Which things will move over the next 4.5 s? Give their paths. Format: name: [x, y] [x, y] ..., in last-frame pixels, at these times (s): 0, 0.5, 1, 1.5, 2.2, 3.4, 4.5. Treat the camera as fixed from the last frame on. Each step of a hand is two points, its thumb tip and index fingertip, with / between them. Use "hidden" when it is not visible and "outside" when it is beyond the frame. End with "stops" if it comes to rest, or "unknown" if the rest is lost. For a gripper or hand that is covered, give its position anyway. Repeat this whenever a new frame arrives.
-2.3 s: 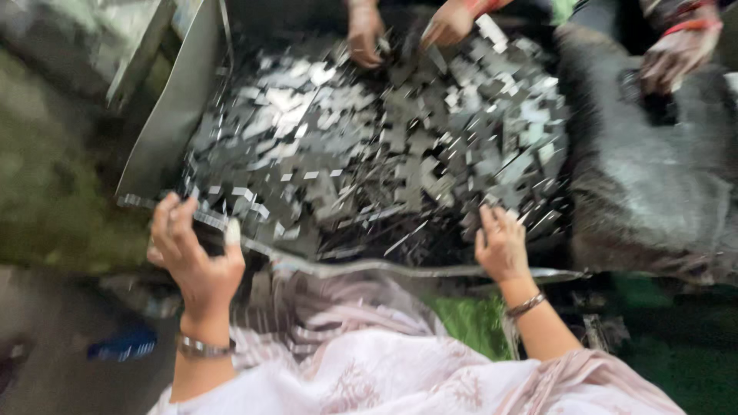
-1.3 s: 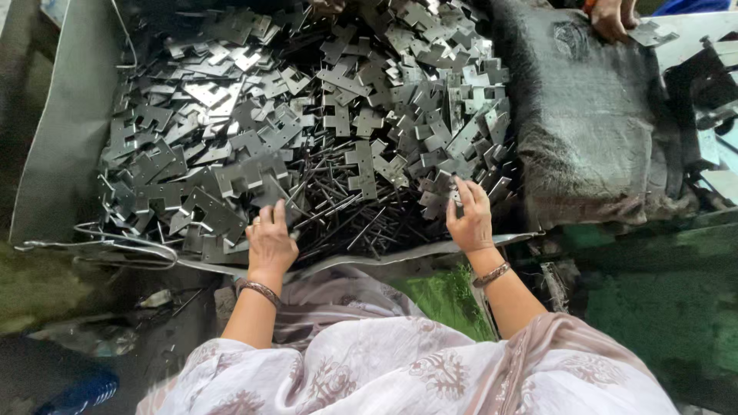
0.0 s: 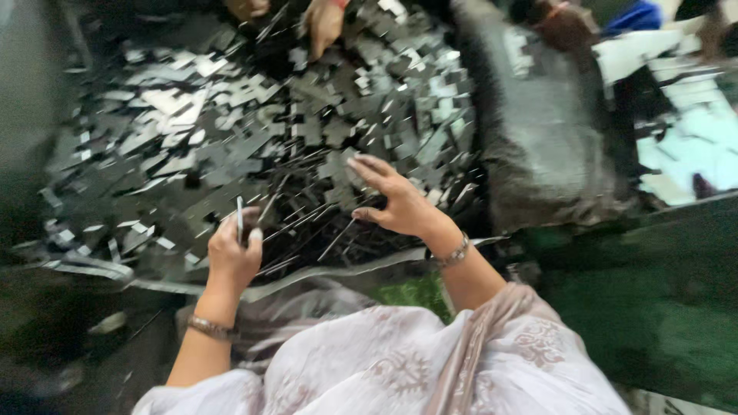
notched steel hinge leaf: [241, 219] [294, 260] [235, 225] [175, 271] [252, 249] [551, 93] [535, 128]
notched steel hinge leaf: hidden hidden hidden [334, 164] [373, 133] [549, 92] [539, 131]
notched steel hinge leaf: hidden hidden hidden hidden hidden [194, 226] [208, 168]
thin steel hinge pin: hidden hidden hidden [175, 262] [269, 241] hidden hidden
left hand: [253, 228]/[249, 207] [298, 255]/[300, 250] [270, 228]/[259, 213] [175, 244]/[162, 233] [267, 230]/[267, 210] [203, 242]/[184, 231] [244, 191]/[218, 179]
right hand: [365, 212]/[362, 162] outside/[719, 98] [723, 137]/[712, 87] [352, 202]/[322, 181] [388, 145]/[392, 136] [549, 122]/[560, 87] [467, 152]/[449, 153]

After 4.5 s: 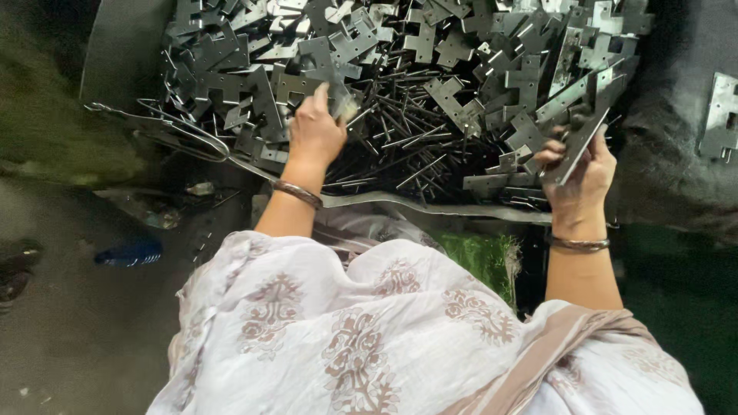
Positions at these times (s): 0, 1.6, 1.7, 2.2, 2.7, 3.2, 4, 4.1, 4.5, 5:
notched steel hinge leaf: [323, 74] [678, 99] outside [714, 115] hidden hidden hidden hidden hidden hidden
notched steel hinge leaf: [590, 129] [680, 101] outside [720, 120] hidden hidden hidden hidden hidden hidden
notched steel hinge leaf: hidden hidden hidden [309, 95] [355, 121] [338, 135] outside [695, 88] [708, 111] [708, 111]
notched steel hinge leaf: hidden hidden hidden [513, 124] [546, 123] [474, 130] outside [696, 90] [707, 120] [707, 120]
notched steel hinge leaf: hidden hidden hidden hidden hidden hidden [281, 112] [258, 110] [335, 63] [367, 117]
notched steel hinge leaf: hidden hidden hidden hidden hidden hidden hidden hidden [444, 102] [466, 89]
thin steel hinge pin: hidden hidden hidden hidden [352, 106] [353, 141] hidden hidden hidden hidden
left hand: [345, 110]/[323, 91] [340, 111]/[343, 76] [330, 119]/[329, 86] [298, 78]/[286, 65] [348, 129]/[352, 116] [332, 112]/[346, 98] [303, 134]/[268, 101] [299, 132]/[276, 111] [291, 77]/[284, 65] [378, 119]/[385, 104]
right hand: [606, 127]/[582, 123] [662, 93]/[667, 70] outside [507, 144]/[522, 112] [559, 112]/[557, 115] [463, 141]/[477, 97] [721, 126]/outside [674, 113]/[702, 88] [449, 127]/[464, 113] [482, 111]/[480, 106]

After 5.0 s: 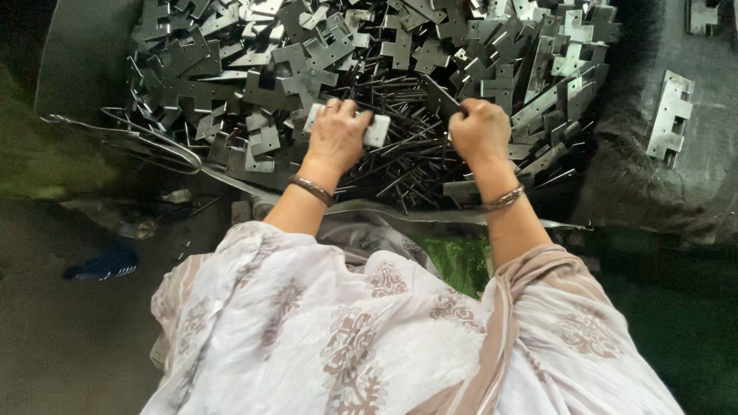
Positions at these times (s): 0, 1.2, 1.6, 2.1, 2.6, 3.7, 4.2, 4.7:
notched steel hinge leaf: [346, 124] [440, 143] [660, 106] [710, 142] [710, 142] [710, 142] [710, 142] hidden
notched steel hinge leaf: [444, 98] [438, 149] [689, 109] [734, 141] [734, 141] [734, 141] [734, 141] hidden
notched steel hinge leaf: hidden hidden [329, 146] [294, 66] [388, 181] [382, 177] [471, 151] [705, 124]
notched steel hinge leaf: hidden hidden hidden hidden [505, 152] [405, 160] [474, 152] [709, 126]
left hand: [357, 126]/[364, 110] [331, 152]/[308, 126] [335, 162]/[332, 147] [277, 111]/[266, 93] [382, 182]/[380, 173] [377, 155]/[394, 142] [315, 170]/[278, 112] [342, 151]/[334, 132]
right hand: [460, 118]/[459, 113] [460, 162]/[454, 134] [617, 141]/[650, 108] [588, 129]/[609, 109] [513, 151]/[514, 144] [417, 187]/[413, 167] [495, 174]/[484, 162] [701, 150]/[707, 142]

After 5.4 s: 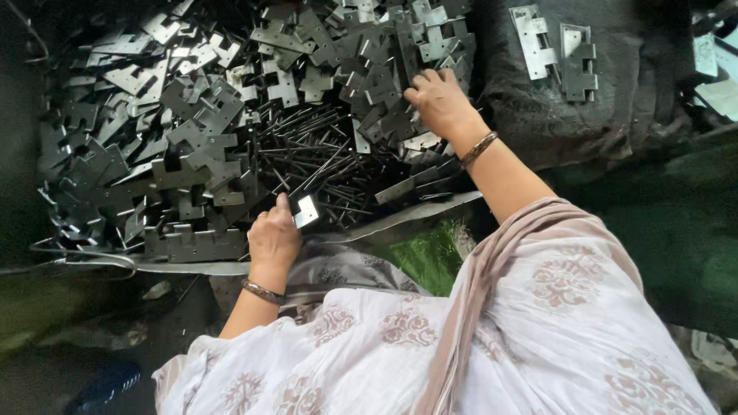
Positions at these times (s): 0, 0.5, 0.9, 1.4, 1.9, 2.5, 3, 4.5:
notched steel hinge leaf: [295, 216] [160, 204] [260, 232] [441, 72] [618, 51] [604, 59] stops
notched steel hinge leaf: [422, 83] [365, 123] [239, 228] [416, 97] [628, 53] [603, 64] stops
notched steel hinge leaf: hidden hidden hidden hidden [215, 201] [220, 208] [193, 158] [565, 39]
notched steel hinge leaf: hidden hidden hidden hidden hidden [414, 49] [351, 146] [568, 41]
left hand: [284, 218]/[284, 199] [206, 187]/[198, 183] [259, 205]/[276, 189] [245, 213]/[225, 188] [226, 211]/[234, 196] [213, 224]/[174, 193] [227, 187]/[209, 174] [249, 219]/[228, 191]
right hand: [425, 103]/[413, 97] [421, 99]/[418, 100] [329, 207]/[320, 184] [468, 95]/[468, 82] [612, 47]/[613, 44] [384, 75]/[409, 53] [358, 140]/[344, 131] [542, 64]/[550, 20]

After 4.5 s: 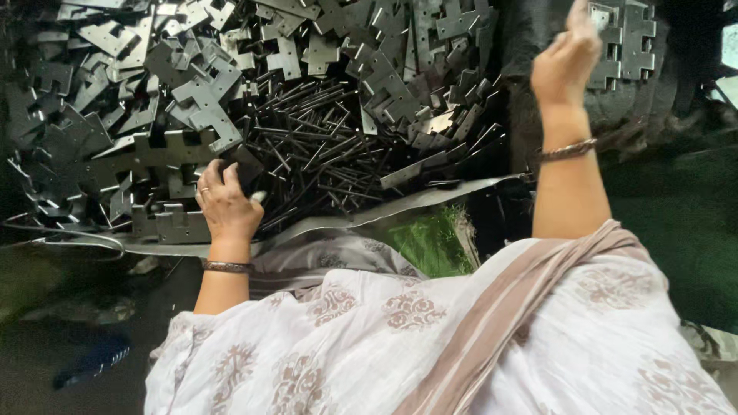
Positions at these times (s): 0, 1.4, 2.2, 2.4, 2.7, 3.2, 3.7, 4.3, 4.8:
notched steel hinge leaf: [236, 171] [206, 173] [393, 105] [543, 9] [565, 2] [559, 19] hidden hidden hidden
notched steel hinge leaf: hidden [359, 126] [397, 107] [545, 10] [567, 3] [563, 20] hidden hidden hidden
notched steel hinge leaf: hidden hidden hidden [233, 213] [201, 177] [140, 158] [272, 154] [285, 173] outside
notched steel hinge leaf: hidden hidden hidden hidden hidden [388, 81] [414, 80] [297, 176] outside
left hand: [255, 194]/[235, 165] [214, 143]/[217, 136] [225, 229]/[228, 198] [229, 215]/[231, 194] [215, 182]/[213, 161] [171, 151]/[151, 124] [281, 158]/[289, 146] [283, 151]/[296, 147] [234, 228]/[232, 198]
right hand: [562, 49]/[574, 3] [380, 124]/[375, 101] [425, 118]/[417, 88] [541, 44]/outside [556, 24]/outside [404, 107]/[387, 94] [414, 72]/[410, 69] [321, 189]/[285, 155] [557, 22]/outside

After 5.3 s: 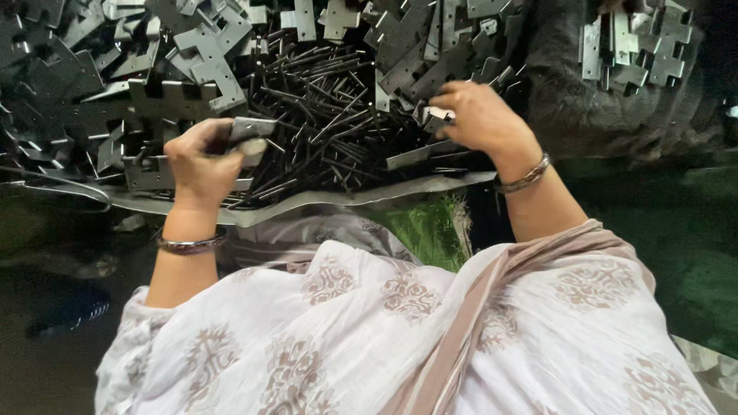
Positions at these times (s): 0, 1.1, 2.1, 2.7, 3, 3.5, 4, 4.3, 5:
notched steel hinge leaf: [240, 133] [250, 153] [301, 134] [592, 4] [584, 14] [584, 14] [584, 14] [584, 14] hidden
notched steel hinge leaf: [438, 116] [417, 111] [304, 136] [596, 5] [589, 15] [589, 15] [589, 15] [589, 15] hidden
notched steel hinge leaf: hidden hidden hidden hidden hidden [217, 138] [252, 97] [247, 130] [152, 155]
bunch of steel hinge leaves: hidden hidden hidden hidden hidden [428, 115] [412, 18] [350, 61] [350, 61]
notched steel hinge leaf: hidden hidden hidden hidden hidden hidden hidden [437, 78] [348, 29]
left hand: [249, 142]/[235, 127] [260, 153]/[267, 141] [298, 161]/[275, 131] [194, 185]/[99, 175] [201, 186]/[122, 192] [204, 138]/[184, 123] [251, 104]/[251, 76] [256, 125]/[259, 123] [169, 139]/[168, 129]
right hand: [447, 123]/[441, 91] [434, 98]/[430, 99] [351, 139]/[333, 108] [551, 36]/outside [441, 118]/[430, 91] [439, 132]/[431, 112] [432, 33]/[438, 15] [461, 96]/[443, 80] [362, 54]/[360, 41]

